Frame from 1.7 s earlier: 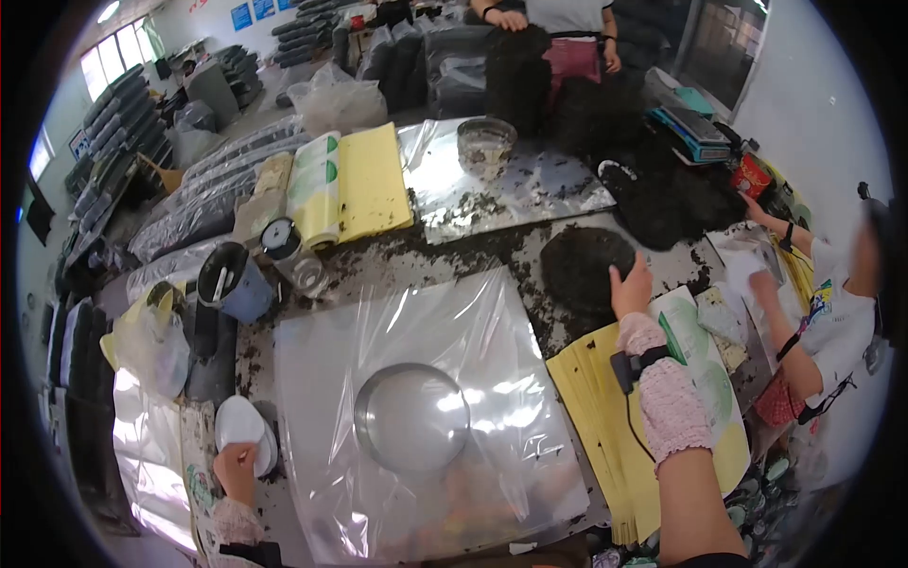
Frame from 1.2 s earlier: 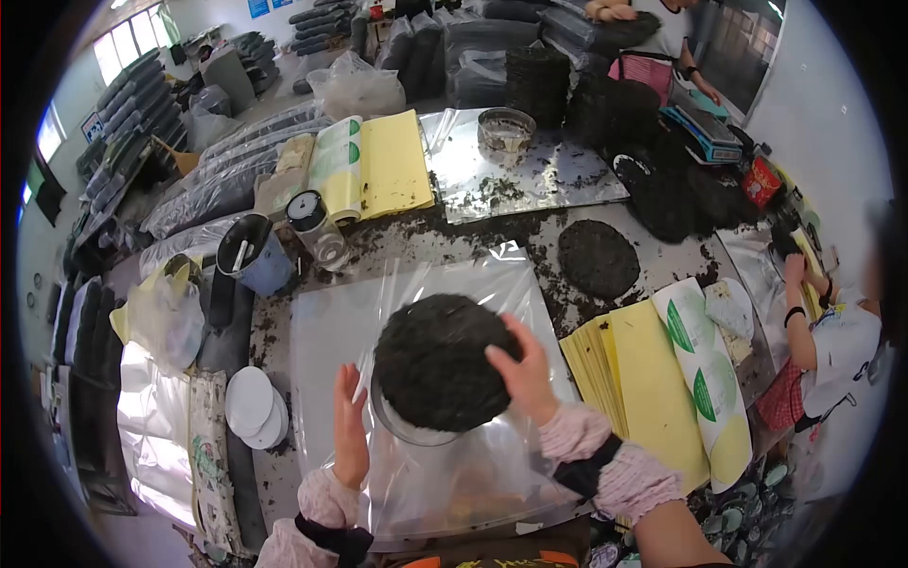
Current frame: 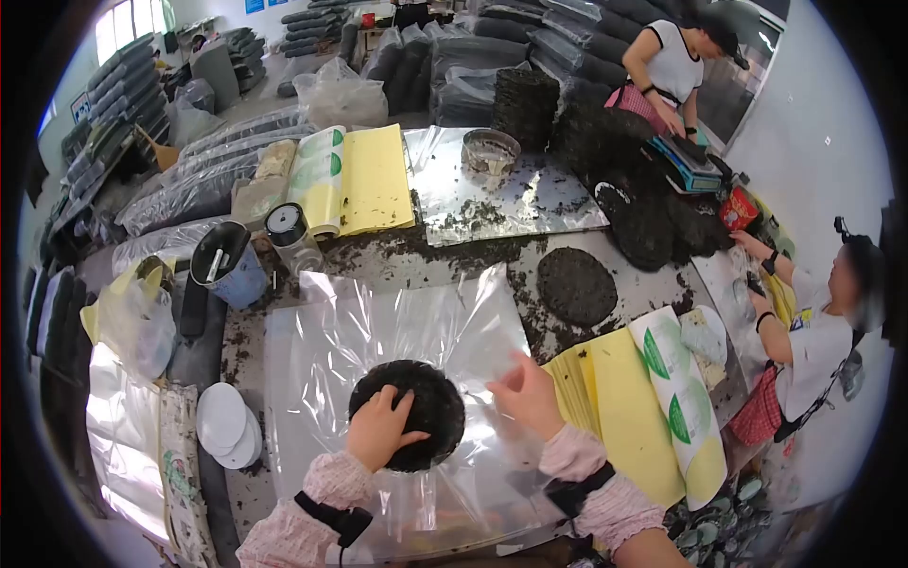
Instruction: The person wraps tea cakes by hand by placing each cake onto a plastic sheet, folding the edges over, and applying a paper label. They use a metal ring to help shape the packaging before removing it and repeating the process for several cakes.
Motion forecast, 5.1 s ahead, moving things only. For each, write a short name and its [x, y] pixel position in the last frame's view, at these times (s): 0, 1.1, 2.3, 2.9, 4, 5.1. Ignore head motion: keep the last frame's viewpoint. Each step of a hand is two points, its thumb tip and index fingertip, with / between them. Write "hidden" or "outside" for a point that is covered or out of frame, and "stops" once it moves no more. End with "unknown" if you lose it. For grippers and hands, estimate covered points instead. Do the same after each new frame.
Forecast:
dark round tea cake: [576, 285] [394, 409] [407, 424] [418, 422] [413, 415] [429, 419]
clear plastic sheet: [407, 412] [407, 412] [408, 438] [417, 428] [413, 410] [423, 418]
left hand: [425, 435]/[409, 391] [356, 406]/[337, 370] [328, 428]/[326, 419] [384, 465]/[370, 429] [416, 431]/[408, 396] [442, 450]/[429, 401]
right hand: [494, 380]/[510, 354] [437, 461]/[420, 437] [462, 422]/[461, 395] [469, 469]/[481, 399] [424, 432]/[416, 422] [707, 432]/[707, 425]

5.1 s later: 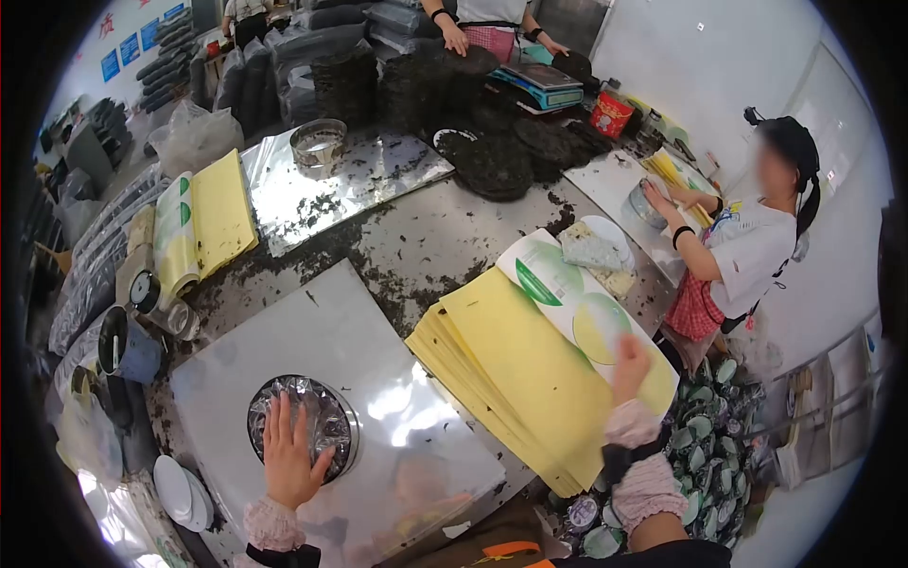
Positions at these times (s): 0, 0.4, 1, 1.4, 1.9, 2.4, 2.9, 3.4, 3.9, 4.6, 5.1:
metal ring: [304, 429] [304, 429] [304, 429] [304, 429] [328, 463] [342, 466] [332, 467] [318, 487] [331, 565] [288, 436] [288, 436]
dark round tea cake: [302, 427] [295, 431] [283, 432] [278, 434] [281, 444] outside hidden hidden hidden hidden hidden
clear plastic sheet: [302, 427] [294, 431] [283, 432] [278, 434] [280, 444] outside hidden hidden hidden hidden hidden
round green paper label: [602, 327] [422, 364] [283, 434] [286, 440] [292, 447] outside hidden hidden hidden hidden hidden
white paper disc: [173, 487] [173, 487] [173, 487] [173, 487] [173, 487] [173, 487] [173, 487] [173, 487] [173, 487] [170, 487] [253, 437]
left hand: [331, 453]/[300, 410] [333, 452]/[302, 411] [259, 437]/[247, 405] [279, 433]/[276, 402] [300, 492]/[282, 468] [239, 551]/[236, 536] outside outside/[265, 564] [277, 561]/[273, 561] [191, 503]/[182, 498] [258, 479]/[252, 469]
right hand: [632, 345]/[631, 338] [436, 411]/[437, 371] [285, 463]/[260, 411] [279, 426]/[267, 398] [343, 429]/[319, 415] [363, 435]/[354, 420] [372, 517]/[369, 494] [363, 527]/[362, 509] outside/[375, 561] [431, 549]/[409, 547] [417, 501]/[404, 493]

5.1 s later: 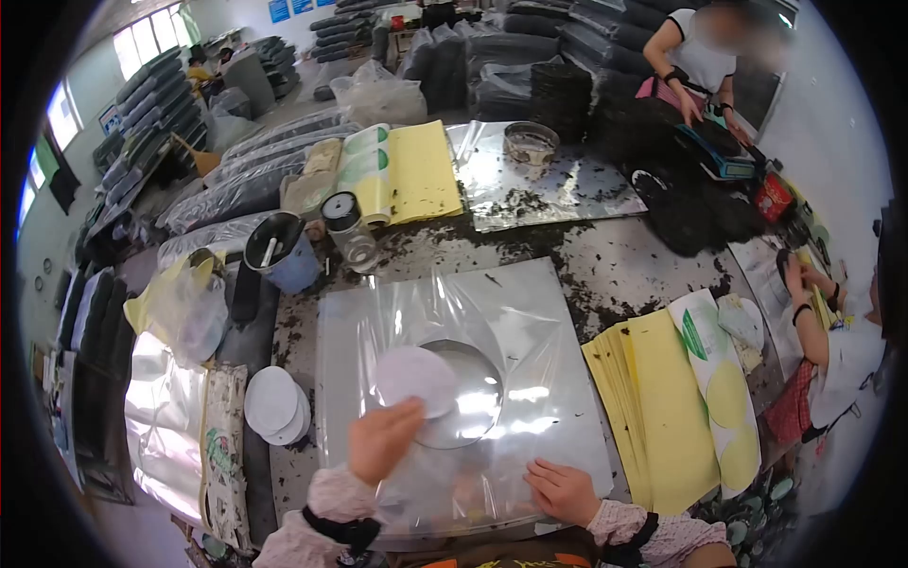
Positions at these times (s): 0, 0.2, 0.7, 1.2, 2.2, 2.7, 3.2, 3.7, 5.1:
dark round tea cake: hidden hidden [636, 245] [619, 253] [447, 389] [450, 389] [452, 387] [454, 390] hidden
dark round tea cake: hidden hidden hidden hidden [612, 256] [612, 256] [612, 256] [597, 231] [447, 391]
white paper disc: [416, 382] [446, 386] [449, 385] [445, 388] hidden hidden hidden hidden hidden
left hand: [407, 422]/[408, 411] [454, 429]/[456, 406] [457, 405]/[448, 371] [455, 412]/[448, 380] [442, 435]/[427, 354] [450, 430]/[442, 367] [462, 426]/[458, 373] [457, 373]/[456, 343] [352, 404]/[351, 389]
right hand: [537, 489]/[532, 478] [581, 465]/[577, 456] [673, 299]/[673, 294] [646, 266]/[655, 263] [470, 417]/[452, 351] [465, 434]/[454, 381] [561, 374]/[562, 350] [608, 266]/[604, 245] [517, 380]/[531, 346]

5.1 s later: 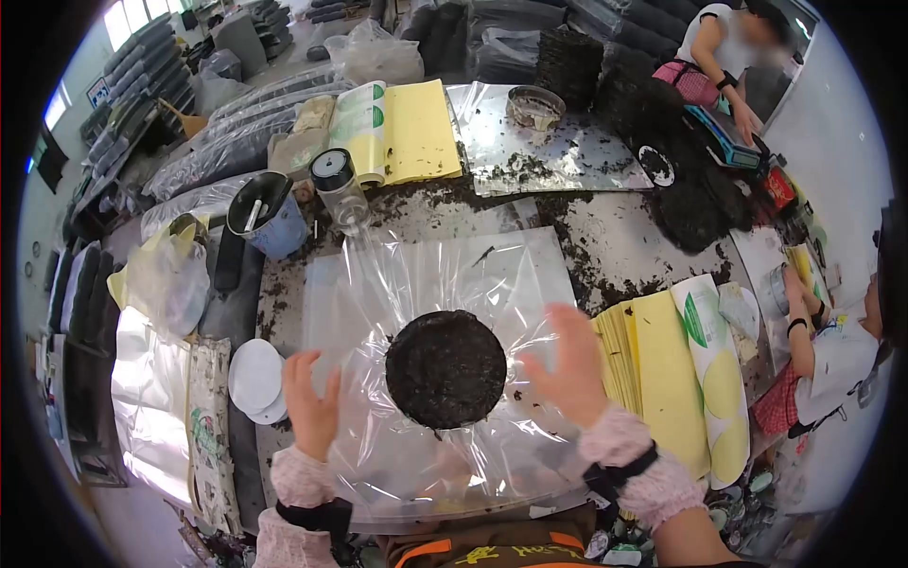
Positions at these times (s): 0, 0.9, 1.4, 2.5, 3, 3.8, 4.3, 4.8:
metal ring: [445, 369] [445, 369] [445, 369] [445, 369] [445, 369] [445, 369] [445, 369] [444, 405]
clear plastic sheet: [445, 376] [439, 343] [435, 353] [433, 370] [435, 367] [445, 372] [442, 369] [438, 373]
round green paper label: [701, 312] [701, 312] [701, 312] [705, 314] [758, 281] [438, 369] [449, 368] [439, 375]
left hand: [342, 383]/[341, 366] [447, 399]/[420, 372] [456, 371]/[434, 335] [470, 394]/[448, 339] [472, 395]/[448, 340] [410, 365]/[406, 322] [441, 354]/[441, 329] [476, 411]/[471, 377]
right hand: [521, 359]/[538, 324] [466, 378]/[482, 329] [445, 313]/[442, 281] [694, 342]/[699, 327] [747, 310]/[740, 312] [418, 396]/[415, 338] [426, 394]/[419, 348] [440, 359]/[433, 344]

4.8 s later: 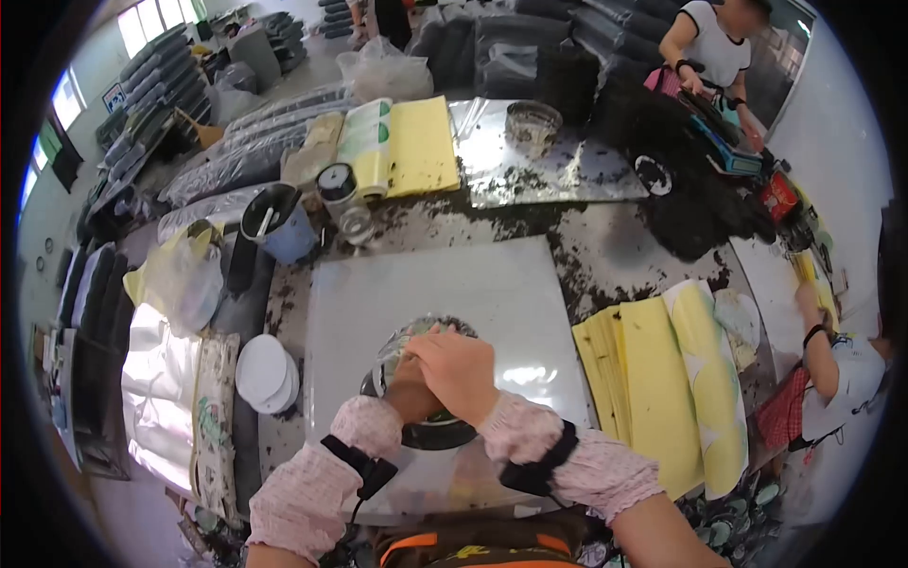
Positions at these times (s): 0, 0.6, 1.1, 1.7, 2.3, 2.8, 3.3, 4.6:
metal ring: [430, 398] [456, 406] [443, 414] [421, 468] [431, 370] stops
dark round tea cake: [430, 372] [336, 435] hidden hidden hidden hidden hidden hidden
dark round tea cake: hidden [596, 258] [596, 258] [596, 258] [596, 258] [599, 253] [536, 244] [434, 369]
clear plastic sheet: [430, 372] [336, 435] hidden hidden hidden hidden hidden hidden
round green paper label: [426, 369] [328, 435] hidden hidden hidden hidden hidden hidden
white paper disc: [261, 369] [261, 369] [261, 369] [261, 369] [261, 369] [261, 367] [436, 361] hidden
left hand: [461, 406]/[459, 375] [296, 429]/[301, 420] [341, 492]/[336, 484] [340, 490]/[340, 481] [321, 441]/[316, 430] [272, 385]/[270, 384] [433, 399]/[433, 385] [448, 387]/[435, 329]
right hand: [423, 351]/[417, 337] [506, 377]/[500, 360] [468, 467]/[479, 446] [460, 517]/[473, 498] [483, 472]/[480, 446] [571, 284]/[596, 241] [547, 297]/[541, 253] [460, 380]/[455, 335]

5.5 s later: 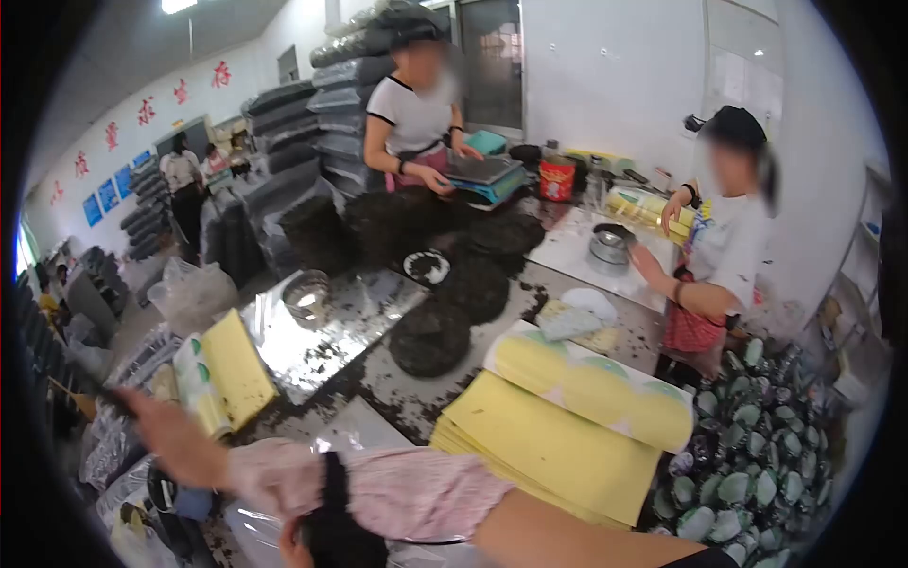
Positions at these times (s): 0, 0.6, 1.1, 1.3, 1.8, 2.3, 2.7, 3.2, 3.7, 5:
dark round tea cake: [96, 386] [258, 499] [322, 548] [329, 551] [341, 551] [342, 551] [342, 551] [331, 551] [340, 549] [347, 549]
clear plastic sheet: [333, 454] [333, 454] [333, 454] [333, 454] [333, 454] [333, 454] [358, 548] [318, 533] [325, 536] [349, 548]
yellow label backing sheet: [593, 383] [593, 383] [593, 383] [593, 383] [593, 383] [593, 383] [593, 383] [593, 383] [593, 383] [601, 458]
left hand: [298, 524]/[298, 512] [257, 531]/[268, 511] [307, 553]/[282, 531] [311, 560]/[292, 538] [373, 565]/[349, 526] outside outside [340, 567]/[317, 554] [353, 555]/[336, 540] [361, 562]/[330, 533]
right hand: [146, 427]/[125, 392] [329, 518]/[296, 502] outside/[319, 550] outside/[304, 543] outside/[326, 548] [368, 526]/[351, 501] [414, 505]/[398, 465] [335, 558]/[315, 523] [312, 518]/[302, 493] [540, 467]/[548, 458]

